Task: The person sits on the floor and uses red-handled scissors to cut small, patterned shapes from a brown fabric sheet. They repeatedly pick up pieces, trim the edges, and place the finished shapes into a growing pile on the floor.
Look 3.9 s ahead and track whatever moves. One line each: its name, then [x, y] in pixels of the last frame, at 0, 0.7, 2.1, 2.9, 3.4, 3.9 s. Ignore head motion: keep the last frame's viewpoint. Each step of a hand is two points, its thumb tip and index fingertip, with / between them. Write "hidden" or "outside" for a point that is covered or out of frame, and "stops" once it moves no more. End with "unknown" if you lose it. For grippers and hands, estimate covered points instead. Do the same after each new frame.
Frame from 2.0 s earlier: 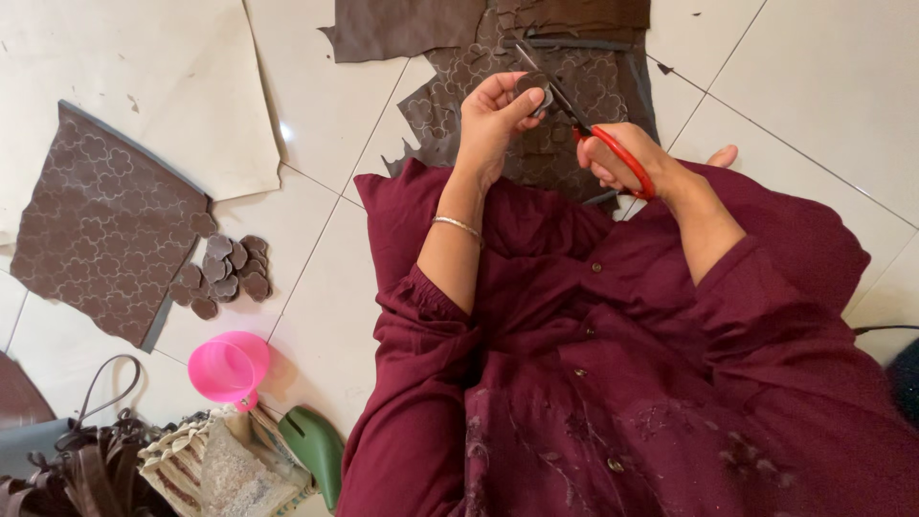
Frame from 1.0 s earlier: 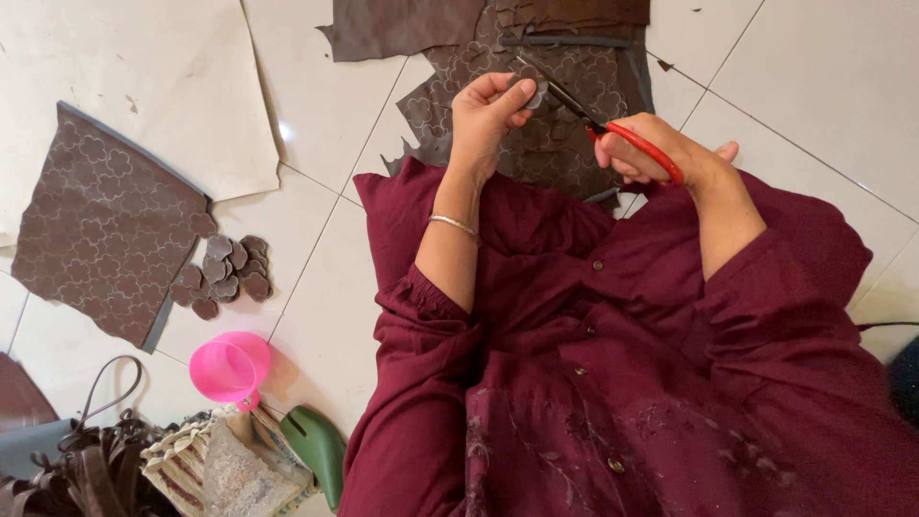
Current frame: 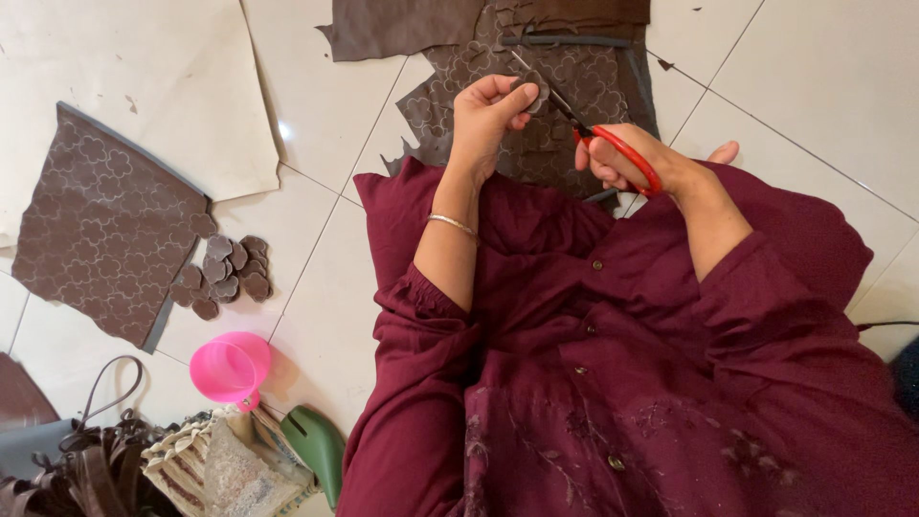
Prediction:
red-handled scissors: [586, 131] [579, 81] [539, 69] [538, 98] [537, 104] [567, 93]
small brown fabric cutout: [530, 92] [524, 32] [485, 29] [480, 58] [473, 62] hidden
left hand: [531, 84]/[526, 83] [523, 37]/[521, 37] [496, 40]/[491, 25] [496, 65]/[493, 68] [492, 68]/[488, 74] [479, 73]/[486, 67]
right hand: [587, 138]/[588, 168] [587, 84]/[584, 127] [523, 78]/[522, 87] [526, 111]/[530, 134] [530, 110]/[542, 147] [558, 95]/[553, 134]

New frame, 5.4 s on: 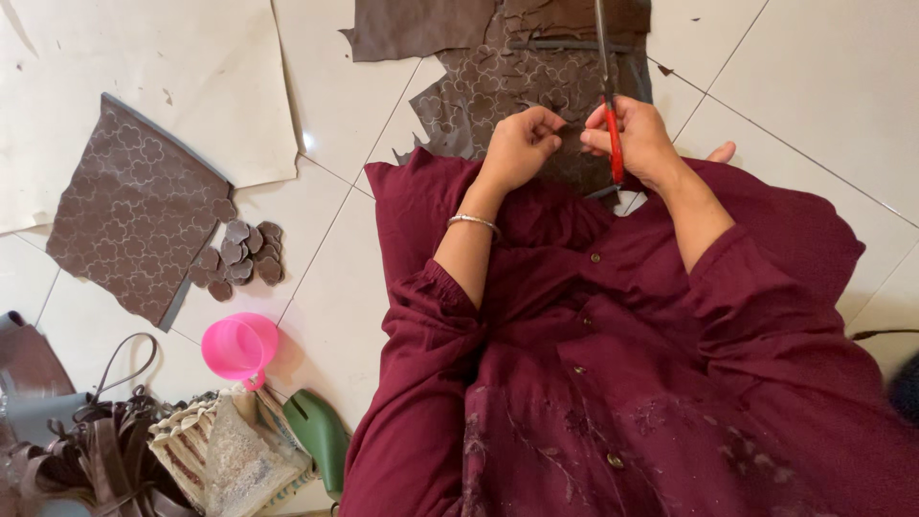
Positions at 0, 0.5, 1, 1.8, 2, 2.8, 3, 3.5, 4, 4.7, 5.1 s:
red-handled scissors: [609, 103] [624, 78] [613, 75] [617, 65] [603, 71] [601, 78] [578, 114] [571, 125] [571, 117] [567, 112] [566, 110]
small brown fabric cutout: [569, 138] [474, 84] [322, 151] [129, 235] stops
small brown fabric cutout: hidden hidden hidden [540, 104] [561, 91] [521, 89] [520, 84] [529, 77] [527, 70] stops
left hand: [557, 140]/[559, 126] [464, 99]/[462, 86] [189, 209]/[137, 221] [531, 108]/[534, 91] [553, 97]/[549, 88] [533, 86]/[524, 83] [531, 78]/[523, 77] [537, 73]/[529, 76] [538, 70]/[531, 72] stops
right hand: [584, 134]/[590, 125] [599, 109]/[606, 96] [592, 107]/[600, 97] [587, 86]/[600, 85] [576, 105]/[593, 94] [579, 97]/[574, 104] [561, 121]/[556, 133] [558, 135]/[551, 148] [560, 127]/[551, 147] [564, 117]/[562, 152] [561, 114]/[567, 154]

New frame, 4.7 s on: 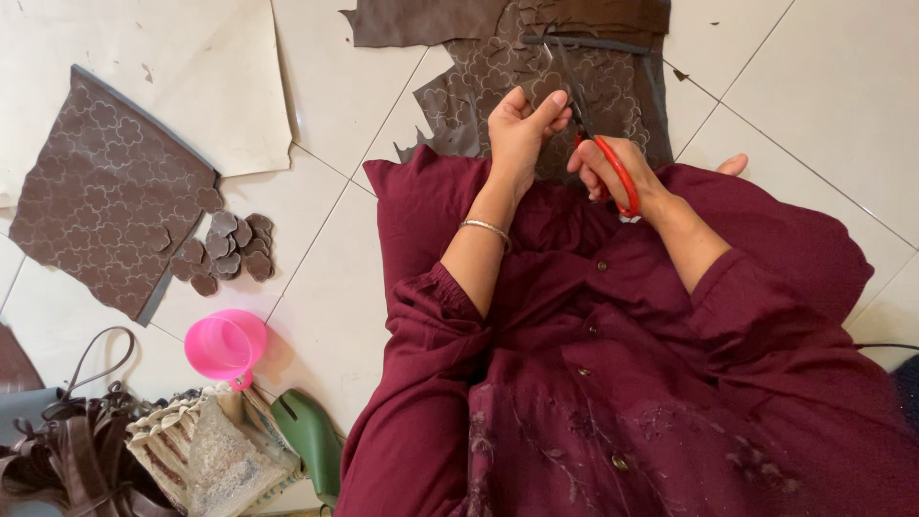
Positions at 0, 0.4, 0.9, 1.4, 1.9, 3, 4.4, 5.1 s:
small brown fabric cutout: [549, 93] [544, 90] [538, 90] [533, 89] [533, 93] [542, 104] [537, 105] [537, 109]
left hand: [559, 94]/[555, 91] [554, 93]/[552, 90] [550, 93]/[548, 88] [540, 93]/[538, 85] [545, 95]/[542, 92] [556, 107]/[553, 110] [544, 103]/[543, 98] [541, 103]/[541, 103]
right hand: [584, 140]/[577, 171] [581, 138]/[583, 174] [583, 140]/[590, 177] [584, 142]/[593, 180] [579, 143]/[565, 156] [585, 143]/[579, 179] [586, 149]/[588, 180] [587, 152]/[592, 183]

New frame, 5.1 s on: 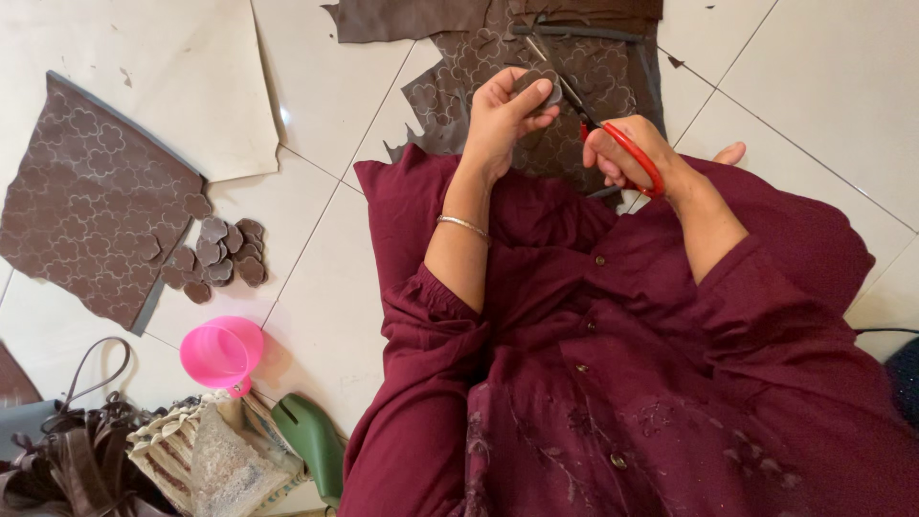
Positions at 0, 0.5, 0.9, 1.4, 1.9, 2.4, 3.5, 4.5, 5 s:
left hand: [543, 81]/[543, 83] [547, 91]/[543, 89] [542, 84]/[539, 90] [545, 87]/[541, 96] [548, 88]/[542, 98] [546, 88]/[540, 96] [556, 96]/[552, 102] stops
right hand: [592, 133]/[597, 166] [599, 146]/[610, 168] [598, 146]/[609, 171] [607, 150]/[612, 174] [588, 137]/[593, 174] [590, 136]/[594, 174] [577, 145]/[571, 152] [582, 138]/[586, 170] [579, 134]/[585, 170]

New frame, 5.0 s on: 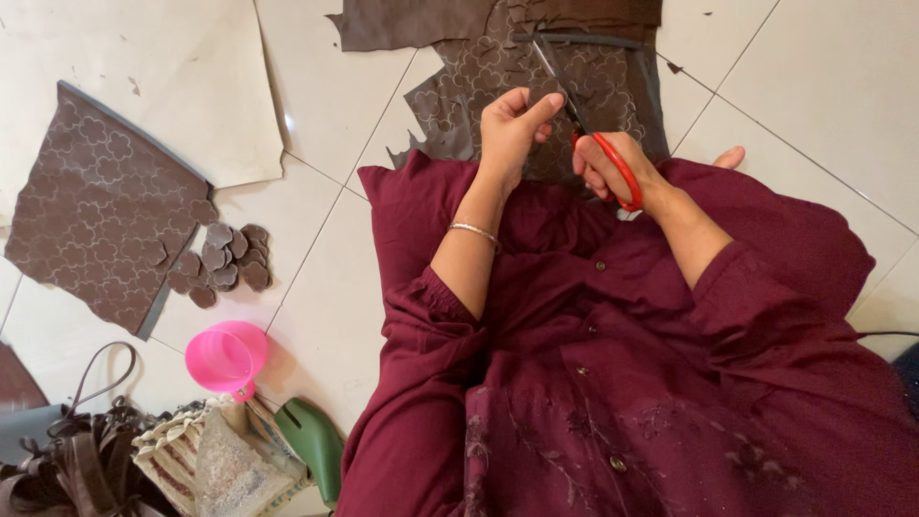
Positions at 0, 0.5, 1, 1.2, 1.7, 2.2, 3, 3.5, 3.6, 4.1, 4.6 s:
red-handled scissors: [583, 132] [605, 119] [596, 126] [595, 127] [592, 129] [591, 130] [607, 131] [630, 104] [630, 103] [707, 134] [719, 150]
small brown fabric cutout: [546, 95] [544, 89] [549, 88] [551, 88] [549, 91] [549, 93] [547, 98] [539, 94] [534, 98] [497, 74] [212, 205]
left hand: [557, 95]/[547, 108] [549, 96]/[545, 92] [553, 92]/[554, 90] [553, 94]/[554, 91] [557, 90]/[555, 98] [558, 91]/[546, 109] [556, 100]/[551, 104] [528, 81]/[540, 67] [520, 80]/[536, 65] [495, 80]/[488, 65] [215, 199]/[205, 204]
right hand: [580, 137]/[586, 173] [595, 132]/[588, 145] [583, 139]/[580, 154] [592, 136]/[580, 158] [591, 138]/[579, 161] [589, 137]/[584, 171] [608, 132]/[616, 176] [617, 113]/[608, 137] [621, 113]/[610, 137] [738, 116]/[666, 140] [735, 125]/[686, 148]

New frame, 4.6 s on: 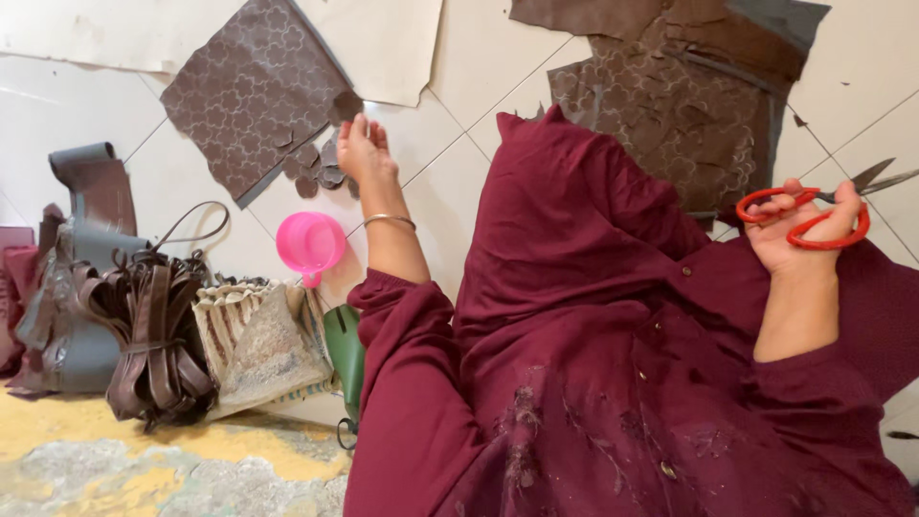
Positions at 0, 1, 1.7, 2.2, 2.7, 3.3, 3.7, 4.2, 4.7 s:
red-handled scissors: [829, 200] [820, 194] [823, 192] [832, 195] [838, 191] [881, 203] [874, 201] [871, 193] [833, 156]
rough-cut brown fabric piece: hidden hidden hidden hidden hidden [656, 132] [656, 132] [656, 87] [685, 70]
left hand: [353, 101]/[339, 105] outside outside [656, 145]/[666, 102] [729, 135]/[750, 115] [754, 177]/[759, 175] [742, 200]/[752, 181] [656, 142]/[674, 66] [694, 85]/[699, 69]
right hand: [852, 180]/[796, 190] [833, 185]/[780, 185] [823, 180]/[782, 182] [824, 183]/[792, 184] [827, 178]/[801, 180] [876, 187]/[853, 183] [866, 183]/[842, 182] [862, 178]/[841, 177] [796, 147]/[776, 145]

